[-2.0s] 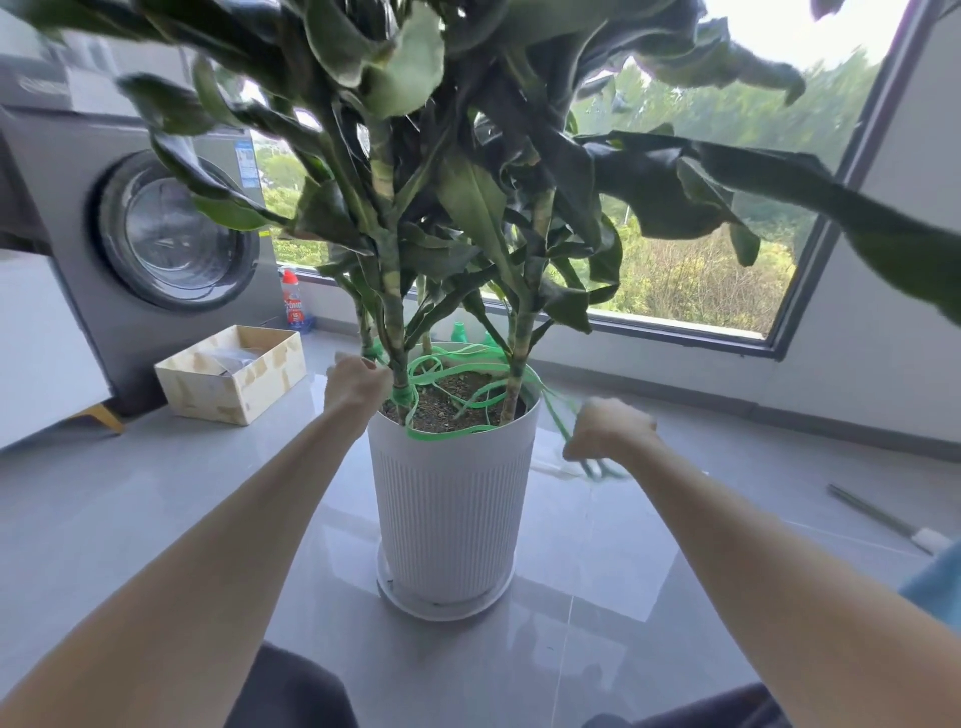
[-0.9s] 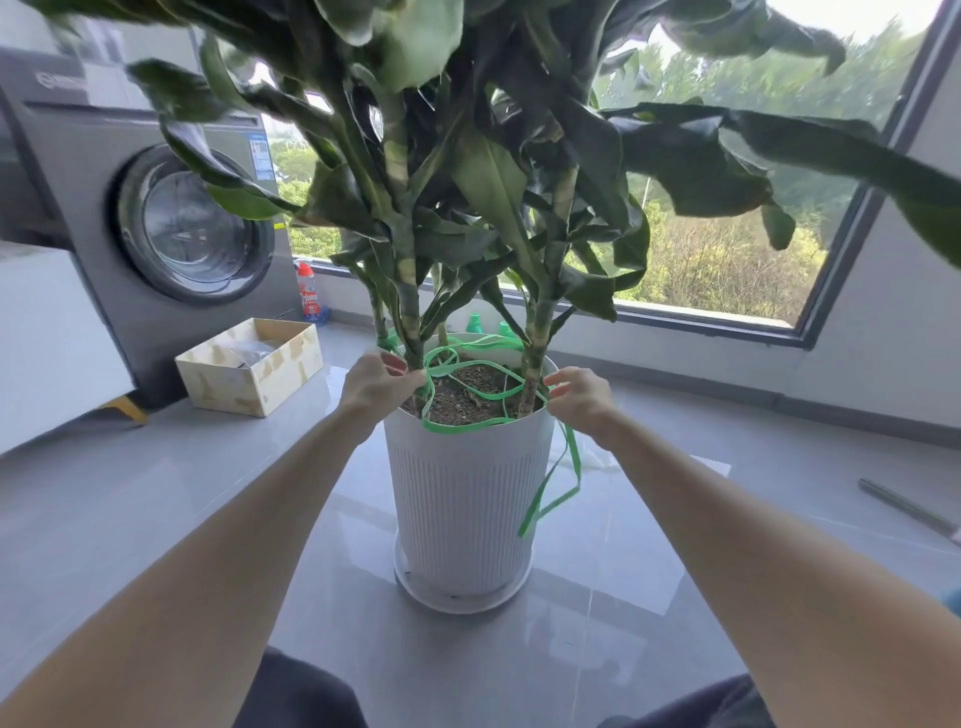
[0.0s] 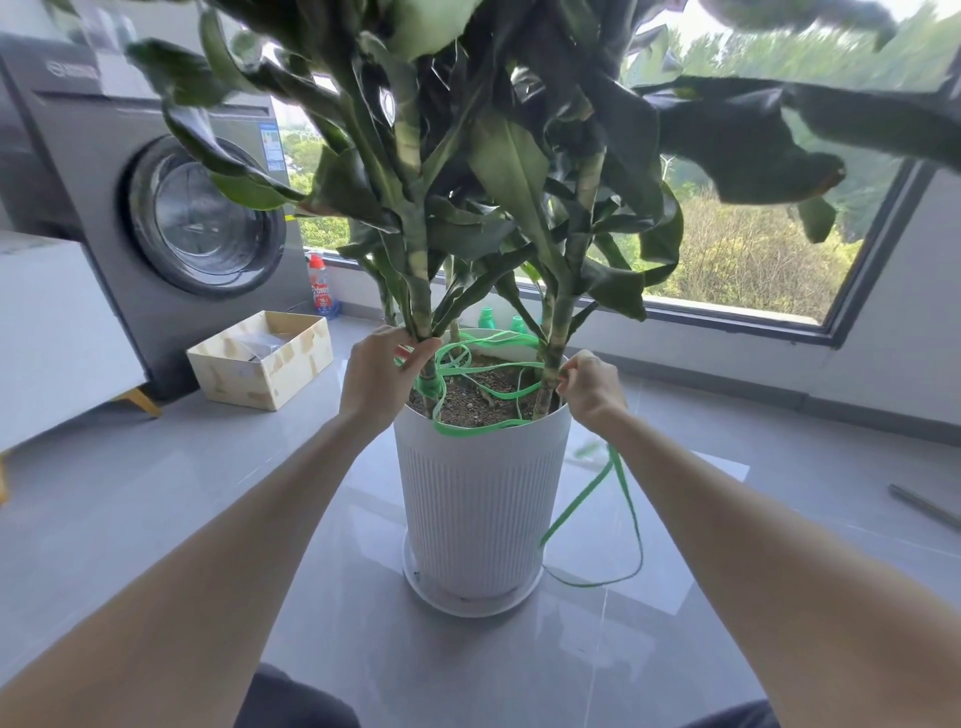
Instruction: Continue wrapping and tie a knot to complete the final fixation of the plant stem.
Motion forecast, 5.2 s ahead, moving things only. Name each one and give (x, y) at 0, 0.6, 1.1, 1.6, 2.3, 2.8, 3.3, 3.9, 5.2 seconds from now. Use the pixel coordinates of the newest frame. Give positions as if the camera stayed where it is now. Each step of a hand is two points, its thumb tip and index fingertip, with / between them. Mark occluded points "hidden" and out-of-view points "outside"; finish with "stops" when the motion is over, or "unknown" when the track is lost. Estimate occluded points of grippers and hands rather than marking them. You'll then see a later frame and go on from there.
green plastic ribbon: (495, 366) (503, 368) (503, 367) (500, 368) (500, 368) (502, 369) (501, 370) (500, 369) (491, 398)
left hand: (435, 337)/(428, 338) (438, 338)/(429, 335) (442, 335)/(432, 333) (440, 335)/(432, 335) (441, 334)/(433, 337) (440, 336)/(432, 337) (441, 337)/(429, 335) (435, 335)/(427, 336) (520, 463)/(497, 451)
right hand: (579, 379)/(563, 376) (562, 371)/(548, 376) (566, 380)/(562, 389) (566, 374)/(554, 390) (575, 379)/(569, 406) (563, 367)/(560, 388) (557, 375)/(560, 404) (538, 386)/(535, 399) (523, 376)/(523, 381)

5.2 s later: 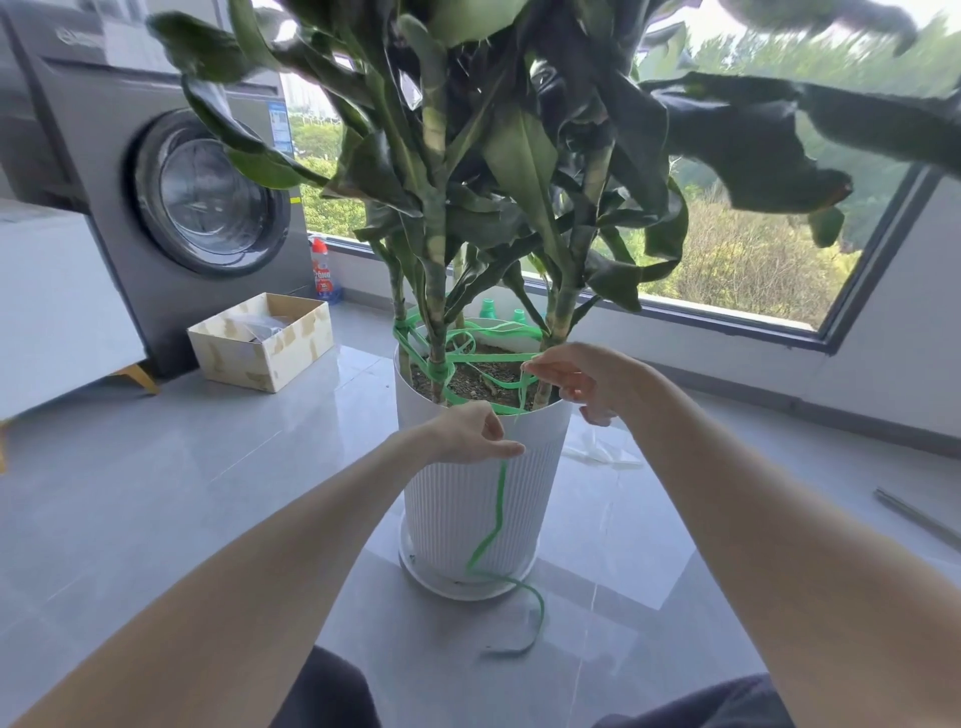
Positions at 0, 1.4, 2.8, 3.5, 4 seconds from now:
green plastic ribbon: (499, 384) (499, 399) (481, 362) stops
left hand: (524, 449)/(501, 437) (481, 426)/(475, 452) (421, 373)/(427, 352) (413, 371)/(421, 362) (418, 365)/(427, 357)
right hand: (531, 364)/(531, 369) (530, 372)/(542, 386) (552, 336)/(549, 353) (552, 336)/(546, 354) (553, 336)/(549, 345)

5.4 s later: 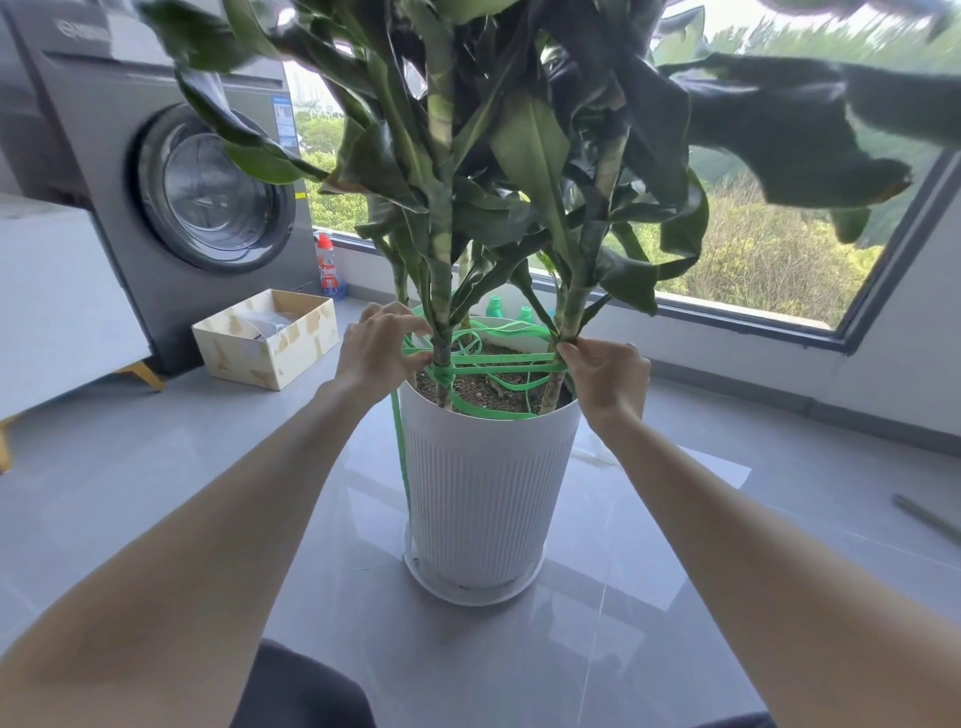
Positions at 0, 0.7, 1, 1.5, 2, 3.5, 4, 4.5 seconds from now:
left hand: (434, 353)/(427, 333) (427, 361)/(432, 347) (431, 362)/(431, 345) (430, 360)/(448, 352) (416, 367)/(456, 363) (438, 328)/(438, 325) (444, 316)/(450, 315) (466, 328)/(471, 324)
right hand: (565, 338)/(562, 344) (566, 337)/(564, 338) (566, 337)/(563, 341) (566, 336)/(564, 338) (564, 337)/(561, 342) (580, 340)/(574, 341) (559, 338)/(515, 345) (558, 338)/(501, 342)

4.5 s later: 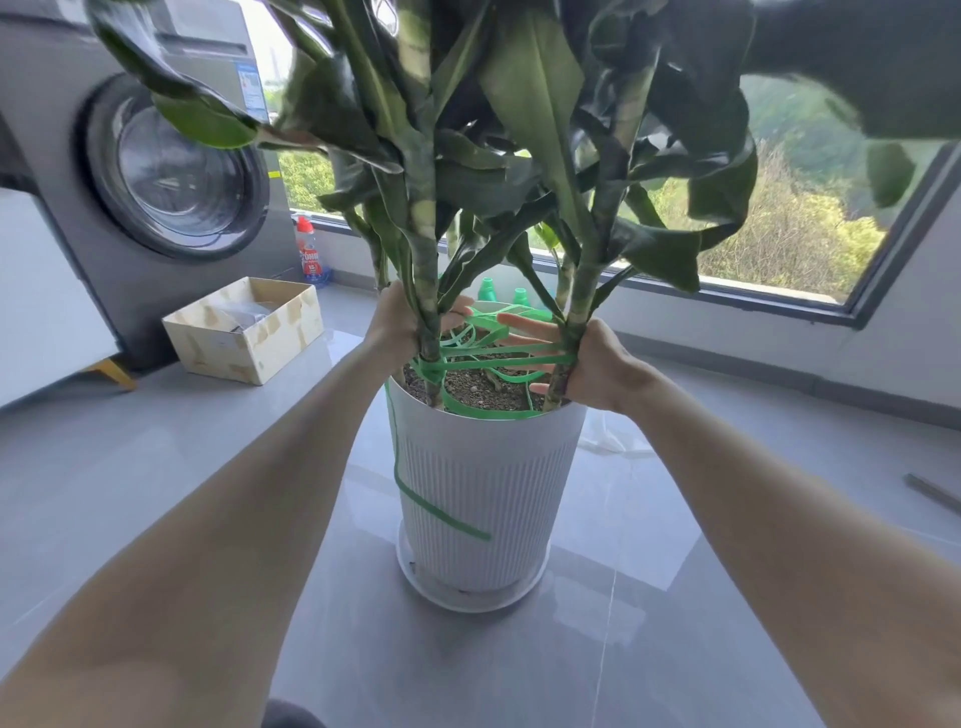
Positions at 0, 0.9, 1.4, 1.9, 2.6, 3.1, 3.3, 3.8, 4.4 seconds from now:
green plastic ribbon: (483, 357) (483, 355) (481, 356) (483, 355) (486, 353) (499, 353) stops
left hand: (458, 315)/(464, 311) (399, 285)/(399, 277) (410, 298)/(412, 295) (423, 310)/(426, 309) (391, 292)/(393, 280) (399, 320)/(405, 304) (404, 328)/(413, 315) (424, 327)/(442, 342) (444, 312)/(443, 330)
right hand: (564, 324)/(499, 330) (564, 331)/(527, 341) unknown

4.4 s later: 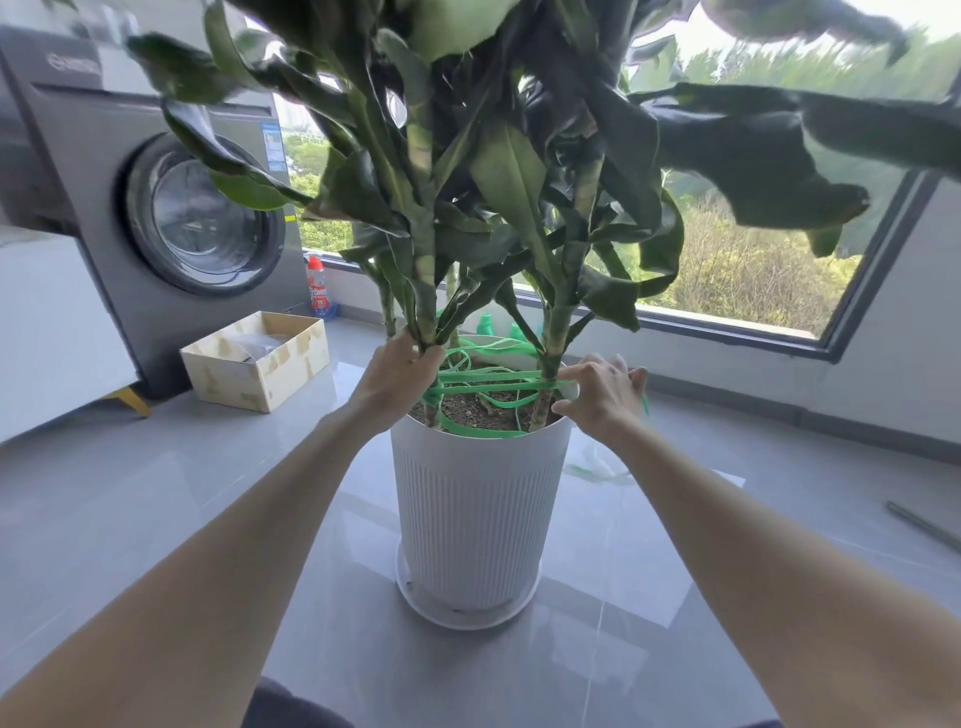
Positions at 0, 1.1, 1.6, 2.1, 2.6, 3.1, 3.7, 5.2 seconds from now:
left hand: (440, 344)/(439, 359) (444, 316)/(437, 320) (446, 315)/(436, 314) (444, 317)/(439, 325) (445, 317)/(439, 329) (445, 319)/(437, 337) (445, 317)/(435, 337) (440, 329)/(437, 349)
right hand: (553, 395)/(553, 369) (556, 378)/(537, 371) (560, 369)/(553, 369) (562, 364)/(556, 390) (560, 359)/(552, 382) (550, 361)/(553, 380) (560, 365)/(558, 378) (564, 389)/(553, 404)

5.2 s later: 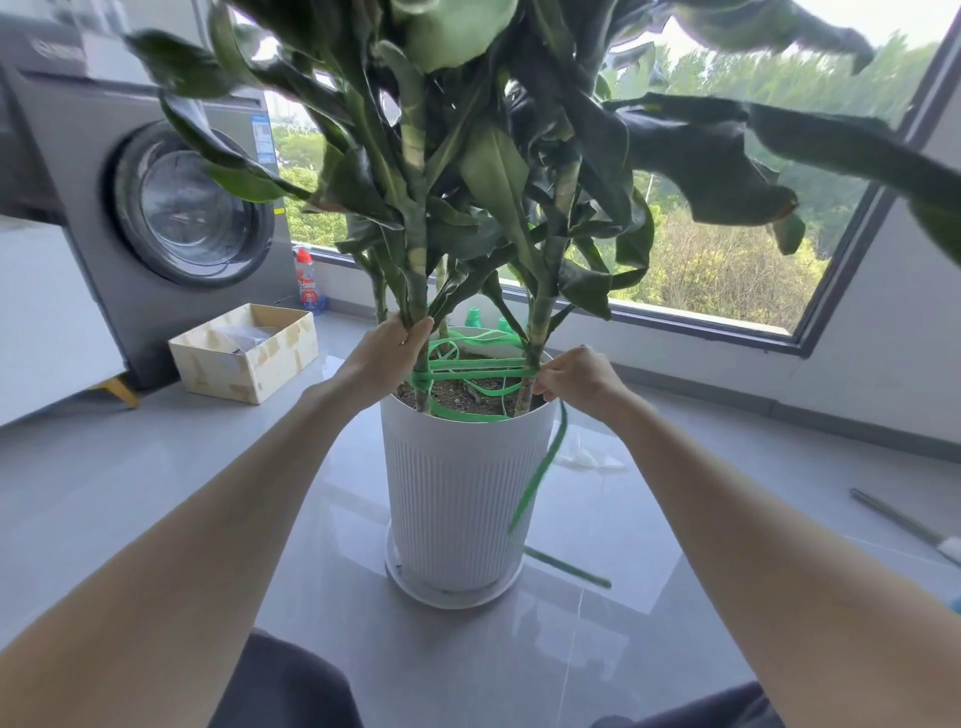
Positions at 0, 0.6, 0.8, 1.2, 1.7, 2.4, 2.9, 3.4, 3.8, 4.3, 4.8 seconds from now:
green plastic ribbon: (486, 369) (494, 374) (496, 372) (490, 373) (471, 375) (460, 371) (456, 371) (451, 370) (439, 371) (430, 374) (420, 377)
left hand: (430, 318)/(427, 337) (475, 386)/(473, 386) (489, 400)/(489, 396) (482, 401)/(469, 417) (419, 390)/(407, 399) (411, 378)/(406, 363) (412, 373)/(408, 361) (404, 361)/(404, 355) (408, 359)/(406, 350) (399, 366)/(404, 362) (382, 354)/(374, 355)
right hand: (547, 376)/(536, 390) (538, 377)/(537, 373) (537, 375)/(538, 372) (532, 374)/(540, 369) (549, 362)/(551, 386) (517, 369)/(512, 361) (518, 364)/(512, 360) (495, 364)/(493, 360) (463, 365)/(463, 363) (449, 366)/(453, 360) (441, 376)/(440, 376)

